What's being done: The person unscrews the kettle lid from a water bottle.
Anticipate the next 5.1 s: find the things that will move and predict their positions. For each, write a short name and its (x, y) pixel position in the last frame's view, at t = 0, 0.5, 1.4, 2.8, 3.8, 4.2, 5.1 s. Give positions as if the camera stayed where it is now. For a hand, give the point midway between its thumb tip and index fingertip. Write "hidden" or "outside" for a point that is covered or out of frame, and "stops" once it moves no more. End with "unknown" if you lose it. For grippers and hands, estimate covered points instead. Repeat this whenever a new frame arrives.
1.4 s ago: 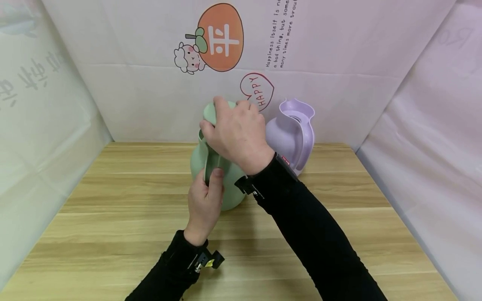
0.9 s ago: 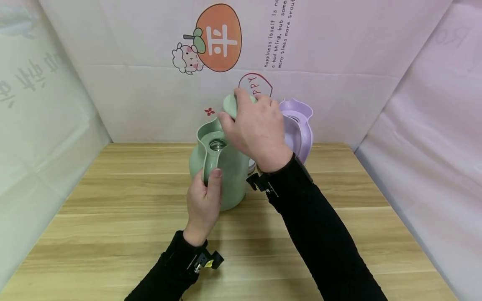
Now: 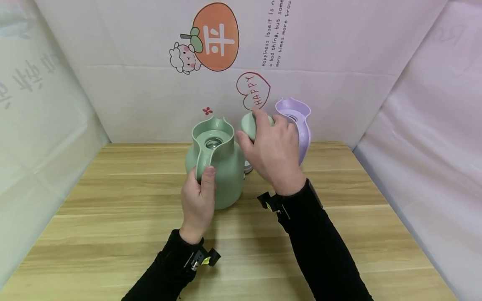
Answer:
green kettle: (215, 166) (212, 164) (202, 160) (183, 151) (175, 147) (171, 144) (168, 141)
green and white kettle lid: (256, 126) (254, 145) (249, 163) (243, 168) (240, 171) stops
left hand: (215, 175) (210, 172) (199, 166) (177, 153) (168, 145) (166, 143) (162, 139)
right hand: (252, 123) (251, 141) (247, 158) (240, 164) (238, 167) (235, 168) (234, 170)

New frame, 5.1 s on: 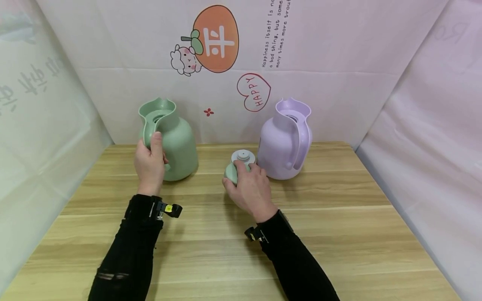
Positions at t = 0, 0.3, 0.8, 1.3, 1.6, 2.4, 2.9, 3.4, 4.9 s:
green and white kettle lid: (237, 174) (237, 174) (236, 174) (232, 175) (220, 176) (211, 170) (212, 167) (214, 166) (211, 163)
left hand: (163, 140) (162, 139) (161, 137) (157, 138) (157, 147) (158, 151) (211, 171) (212, 172) (177, 157)
right hand: (235, 170) (234, 170) (234, 170) (231, 169) (224, 164) (219, 160) (221, 159) (224, 159) (218, 177)

